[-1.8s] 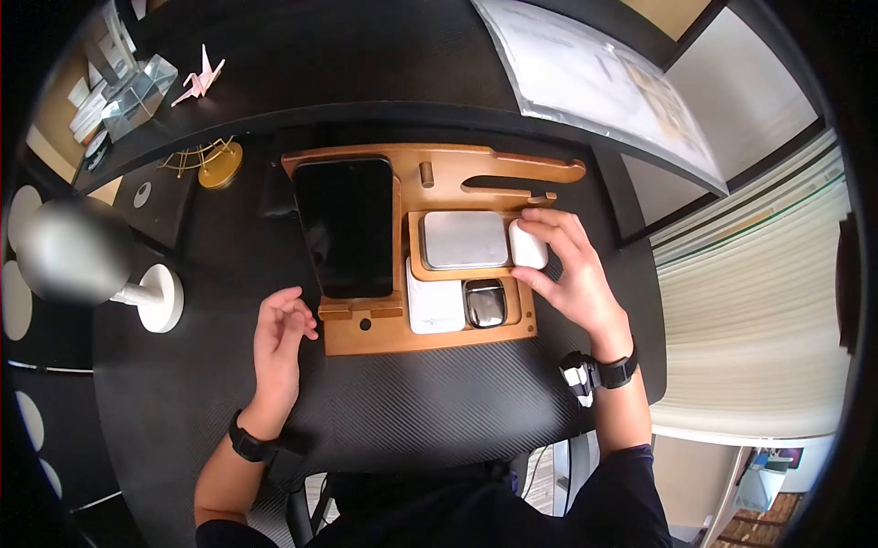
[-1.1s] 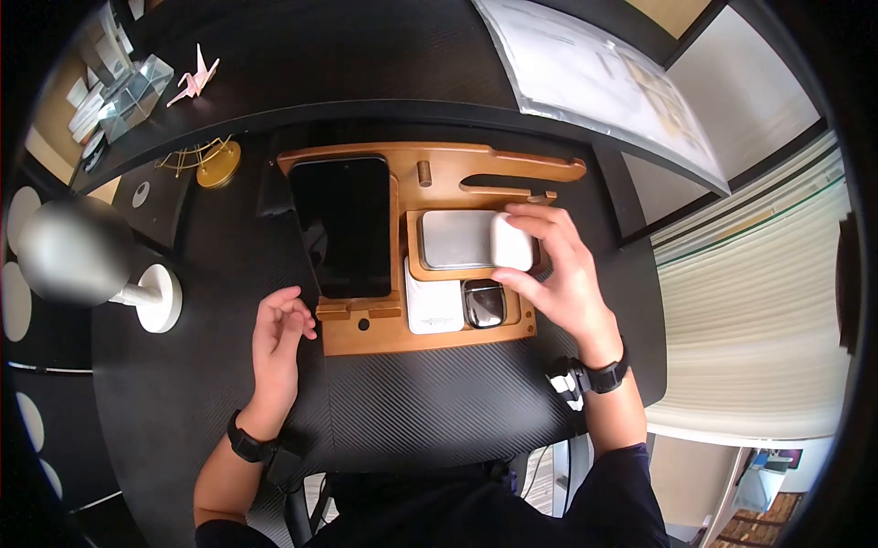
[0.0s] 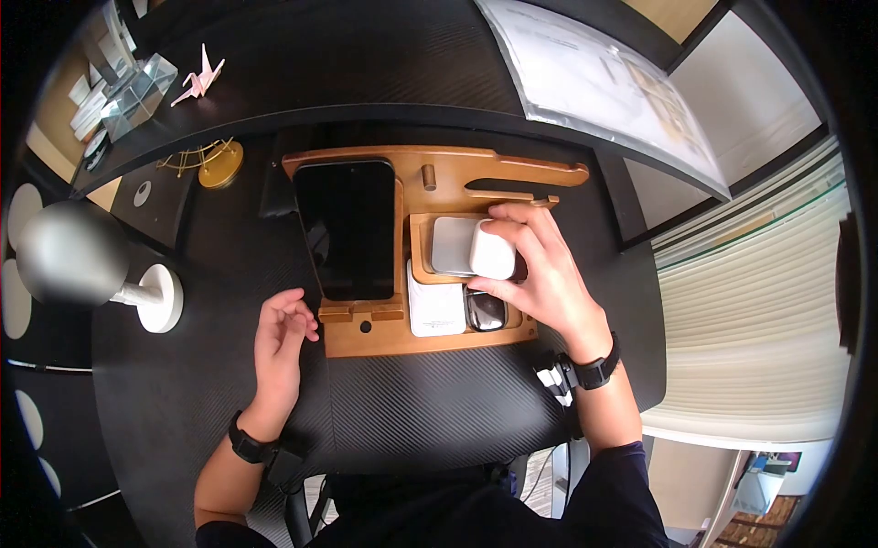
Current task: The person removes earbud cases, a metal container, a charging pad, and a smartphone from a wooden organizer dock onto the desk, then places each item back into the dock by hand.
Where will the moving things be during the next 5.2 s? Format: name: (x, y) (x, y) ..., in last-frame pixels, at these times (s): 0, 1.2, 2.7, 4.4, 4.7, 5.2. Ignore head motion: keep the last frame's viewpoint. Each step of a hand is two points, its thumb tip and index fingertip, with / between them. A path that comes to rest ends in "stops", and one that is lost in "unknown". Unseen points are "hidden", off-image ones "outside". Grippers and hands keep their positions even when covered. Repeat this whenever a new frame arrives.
white rounded earbud case: (492, 249) (588, 285) stops
silver metal container: (462, 245) (569, 283) (565, 298) (571, 286) stops
right hand: (475, 285)/(487, 229) (573, 309)/(588, 267) (578, 310)/(591, 267) (581, 313)/(586, 260) (583, 314)/(586, 258) (569, 325)/(570, 289)

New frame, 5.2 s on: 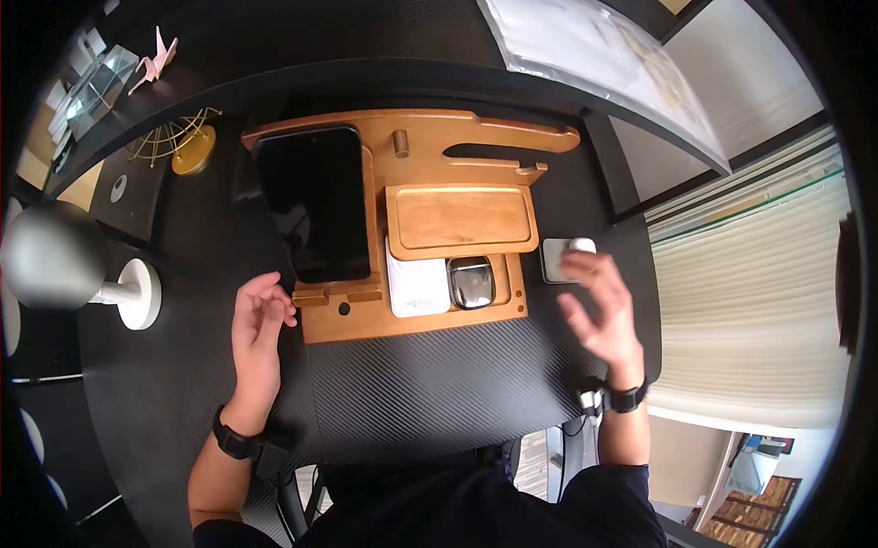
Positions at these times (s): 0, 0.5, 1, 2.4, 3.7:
right hand: (562, 302)/(562, 263) (471, 319)/(483, 253) (471, 316)/(484, 252) (467, 320)/(470, 269) (468, 313)/(491, 234)

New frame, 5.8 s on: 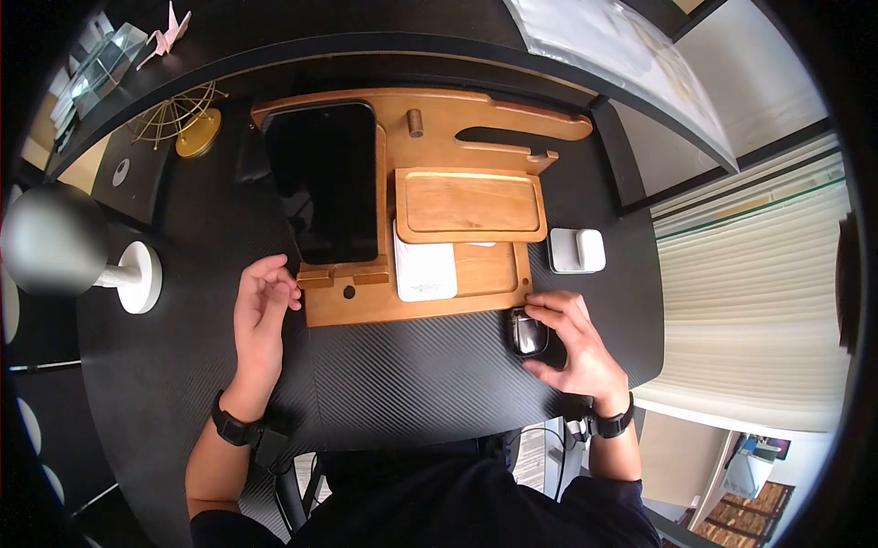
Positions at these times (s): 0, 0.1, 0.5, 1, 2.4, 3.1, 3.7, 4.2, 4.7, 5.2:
dark glossy earbud case: (528, 332) (529, 332) (527, 343) hidden (534, 346) (489, 376) stops
small white squarish case: (480, 244) (480, 244) (480, 249) (480, 256) (488, 332) stops
white charging pad: (425, 264) (425, 264) (425, 264) (425, 264) (425, 264) (426, 265) (435, 278) (423, 352) (437, 359) (438, 359)
right hand: (531, 362)/(529, 310) (525, 359)/(526, 302) (473, 306)/(484, 245) (480, 308)/(487, 255) (510, 367)/(526, 323) (465, 409)/(479, 327) (469, 346)/(463, 304) (454, 396)/(455, 384) (491, 391)/(495, 350) (502, 378)/(502, 325)

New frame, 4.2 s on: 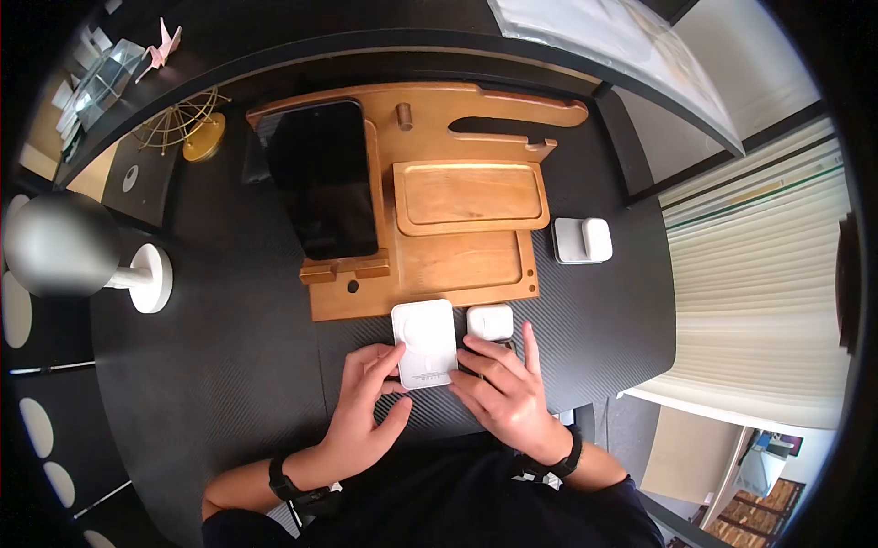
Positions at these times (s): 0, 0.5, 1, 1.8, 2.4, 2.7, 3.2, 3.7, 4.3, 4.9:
white charging pad: (425, 344) (439, 351) (440, 351) stops
black smartphone: (321, 179) (321, 179) (321, 179) (321, 179) (321, 179) (321, 179) (321, 179) (324, 183) (211, 222) (231, 271)
left hand: (408, 402)/(406, 349) (419, 412)/(420, 357) (413, 398)/(419, 352) (401, 391)/(405, 344) (421, 398)/(433, 363) (422, 398)/(432, 363) (331, 333)/(331, 328) (308, 216)/(278, 195) (201, 246)/(192, 232) (216, 279)/(200, 267)
right hand: (458, 388)/(458, 376) (495, 384)/(497, 341) (506, 371)/(505, 317) (474, 402)/(499, 320) (483, 399)/(487, 324) (483, 401)/(487, 323) (564, 289)/(567, 265) (566, 261)/(558, 258) (546, 269)/(542, 266) (544, 268)/(538, 268)

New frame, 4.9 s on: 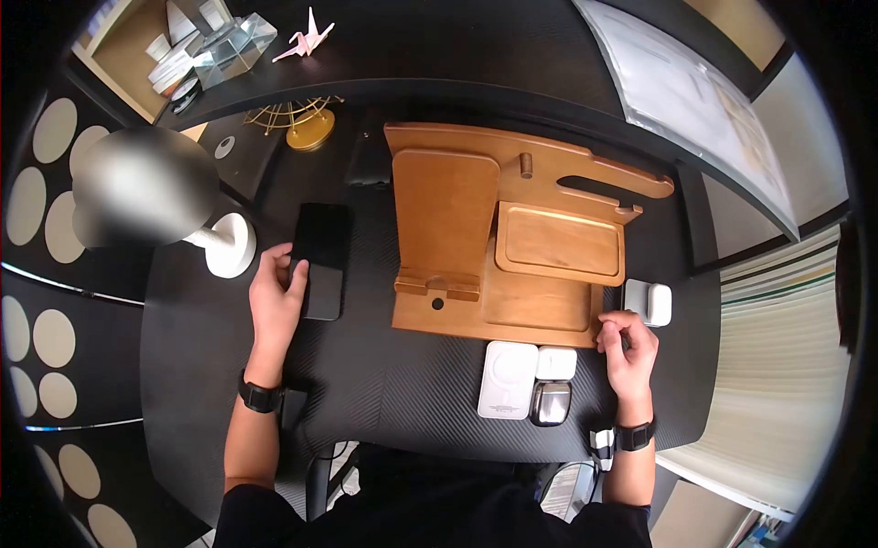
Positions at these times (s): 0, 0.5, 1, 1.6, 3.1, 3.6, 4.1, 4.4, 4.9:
left hand: (302, 264)/(289, 248) (305, 265)/(290, 249) (376, 309)/(374, 313) (449, 369)/(426, 377) stops
right hand: (608, 322)/(604, 321) (606, 324)/(602, 323) (601, 331)/(596, 335) (613, 328)/(612, 354) (601, 329)/(608, 348) stops

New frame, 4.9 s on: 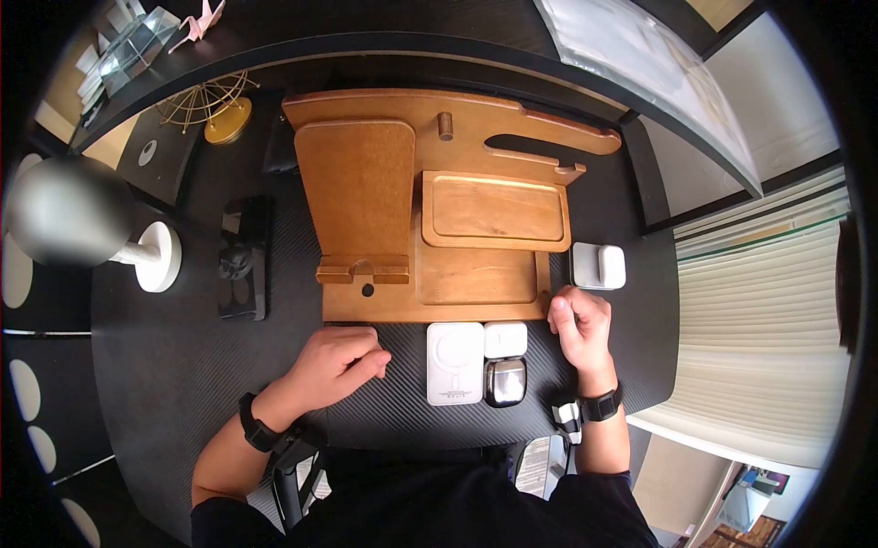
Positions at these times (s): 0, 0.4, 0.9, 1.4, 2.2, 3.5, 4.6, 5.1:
white rounded earbud case: (612, 266) (612, 266) (618, 270) (612, 252) (615, 248) (506, 212) (523, 217) (563, 219)
silver metal container: (593, 266) (593, 266) (597, 260) (579, 236) (587, 229) (474, 204) stops
right hand: (549, 299)/(556, 318) (597, 286)/(615, 243) (595, 292)/(621, 242) (573, 283)/(611, 212) (580, 270)/(616, 212) (495, 239)/(499, 176) (493, 241)/(527, 180) (536, 250)/(578, 207)

